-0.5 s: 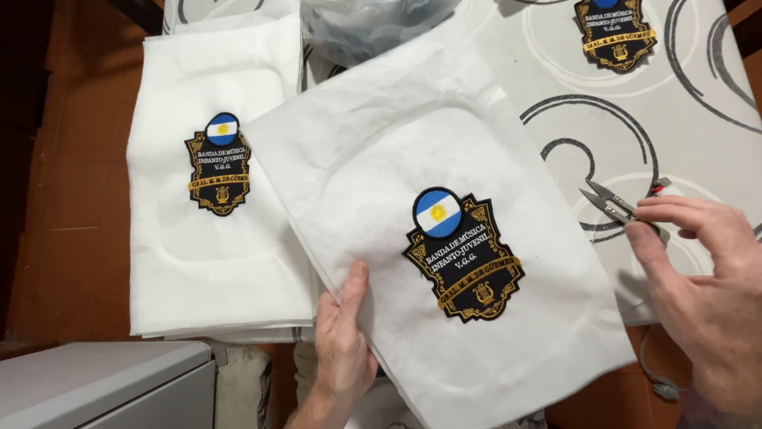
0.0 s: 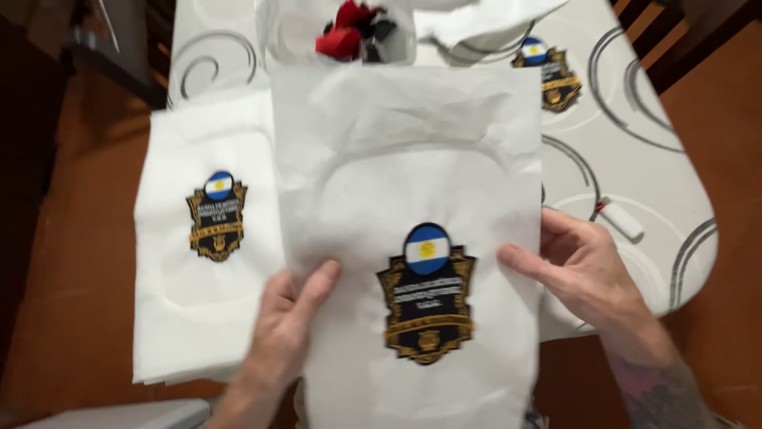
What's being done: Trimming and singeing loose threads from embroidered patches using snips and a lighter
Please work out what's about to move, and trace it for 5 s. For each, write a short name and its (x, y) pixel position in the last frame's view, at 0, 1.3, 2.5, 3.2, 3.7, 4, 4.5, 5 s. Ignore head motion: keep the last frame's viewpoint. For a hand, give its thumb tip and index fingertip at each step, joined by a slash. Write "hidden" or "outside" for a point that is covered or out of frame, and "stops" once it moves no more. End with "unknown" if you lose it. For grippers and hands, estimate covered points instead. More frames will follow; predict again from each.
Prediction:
white backing sheet with embroidered patch: (417, 268) (431, 271) (440, 277) stops
metal thread snips: hidden (609, 241) (491, 249) (493, 245) (492, 246) (490, 247) (483, 243) (467, 253)
left hand: (334, 271)/(352, 257) (498, 319)/(475, 265) (425, 276)/(422, 243) (426, 232)/(424, 225) (437, 254)/(436, 250) (435, 242)/(430, 234) (429, 248)/(426, 250) (418, 247)/(425, 248)
right hand: (507, 256)/(501, 217) (589, 245)/(589, 212) (494, 254)/(486, 239) (493, 249)/(486, 240) (495, 249)/(486, 238) (492, 250)/(482, 238) (480, 249)/(468, 225) (455, 258)/(453, 238)

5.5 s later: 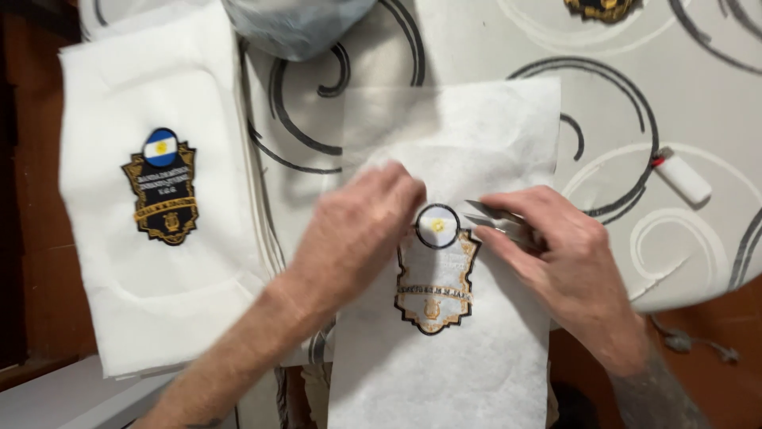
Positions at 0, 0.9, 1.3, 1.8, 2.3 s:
metal thread snips: (504, 223) (525, 257) (471, 269) (476, 263) (476, 264)
left hand: (416, 196)/(409, 191) (346, 100)/(341, 114) (431, 284)/(405, 286) (409, 259)/(412, 256) (434, 267)/(416, 270)
right hand: (474, 239)/(478, 202) (508, 274)/(506, 236) (462, 284)/(456, 246) (465, 275)/(460, 239) (464, 277)/(459, 240)

